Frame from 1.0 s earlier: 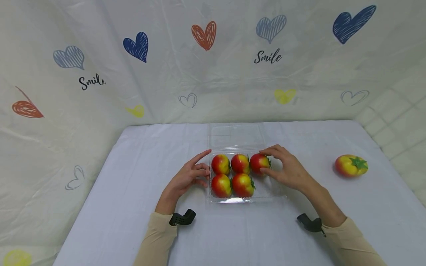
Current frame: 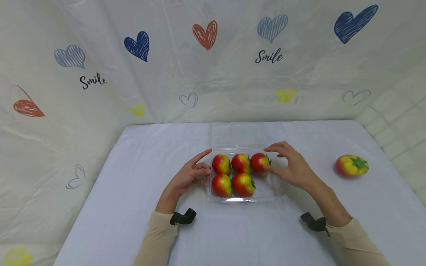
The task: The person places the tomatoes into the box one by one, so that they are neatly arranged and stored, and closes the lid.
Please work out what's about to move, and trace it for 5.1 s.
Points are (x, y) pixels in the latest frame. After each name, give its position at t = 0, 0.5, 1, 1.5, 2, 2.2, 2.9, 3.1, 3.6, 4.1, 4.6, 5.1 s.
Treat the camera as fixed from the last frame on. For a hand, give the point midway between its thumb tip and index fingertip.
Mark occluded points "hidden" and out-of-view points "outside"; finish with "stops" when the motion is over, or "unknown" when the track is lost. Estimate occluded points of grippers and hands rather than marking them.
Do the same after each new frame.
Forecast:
right hand: (271, 160) (277, 158) (284, 155) (291, 152) (303, 151) (308, 150) (326, 149) (330, 150) (339, 152) (347, 153) (354, 154) (350, 159)

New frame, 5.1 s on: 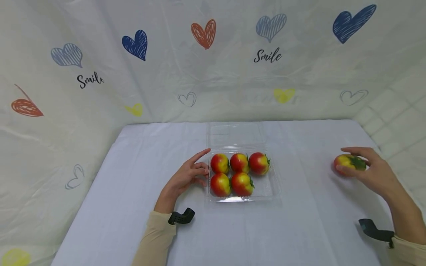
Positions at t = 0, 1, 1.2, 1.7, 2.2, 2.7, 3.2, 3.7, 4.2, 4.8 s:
red and yellow tomato: (349, 164) (342, 162) (339, 162) (336, 160) (332, 158) (326, 159) (322, 159) (317, 162) (308, 163) (299, 164)
right hand: (348, 158) (345, 158) (341, 156) (341, 154) (334, 153) (330, 154) (327, 156) (322, 159) (315, 160) (307, 162)

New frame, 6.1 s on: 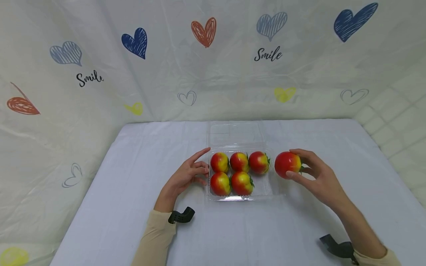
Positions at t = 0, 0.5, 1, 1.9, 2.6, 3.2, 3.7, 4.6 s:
red and yellow tomato: (288, 165) (283, 167) (280, 168) (275, 172) (269, 175) (265, 178) (263, 181) (264, 183)
right hand: (295, 163) (289, 165) (286, 167) (280, 171) (274, 175) (270, 178) (267, 181) (266, 183)

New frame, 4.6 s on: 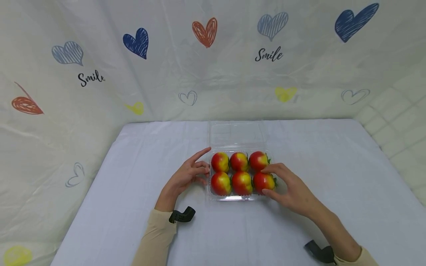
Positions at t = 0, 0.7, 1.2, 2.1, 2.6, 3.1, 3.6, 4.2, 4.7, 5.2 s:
left hand: (215, 159) (215, 159) (215, 158) (213, 154) (211, 148) (212, 147) (213, 144) (212, 143) (211, 141) (214, 135)
right hand: (267, 183) (268, 181) (270, 178) (279, 156) (281, 149) (279, 146) (277, 144) (277, 142) stops

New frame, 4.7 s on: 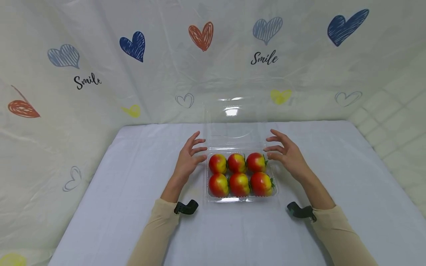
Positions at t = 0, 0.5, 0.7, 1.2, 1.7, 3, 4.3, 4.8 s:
clear plastic clamshell box: (238, 168) (238, 166) (238, 165) (238, 165) (238, 165) (238, 165) (239, 161) (238, 157)
left hand: (209, 143) (211, 137) (211, 135) (210, 127) (209, 118) (207, 116) (205, 124) (206, 127)
right hand: (274, 141) (274, 141) (274, 141) (274, 141) (273, 141) (276, 131) (285, 119) (285, 124)

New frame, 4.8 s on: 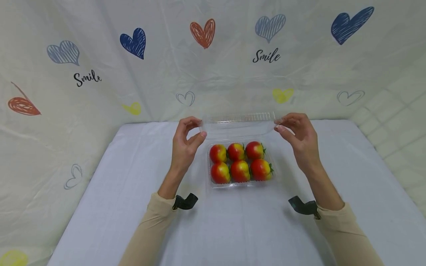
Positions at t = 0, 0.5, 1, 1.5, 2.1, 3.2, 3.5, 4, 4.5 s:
left hand: (207, 126) (211, 123) (213, 129) (213, 136) (213, 144) (215, 156) stops
right hand: (287, 124) (288, 129) (288, 136) (288, 140) (286, 141) (281, 152) (280, 154) stops

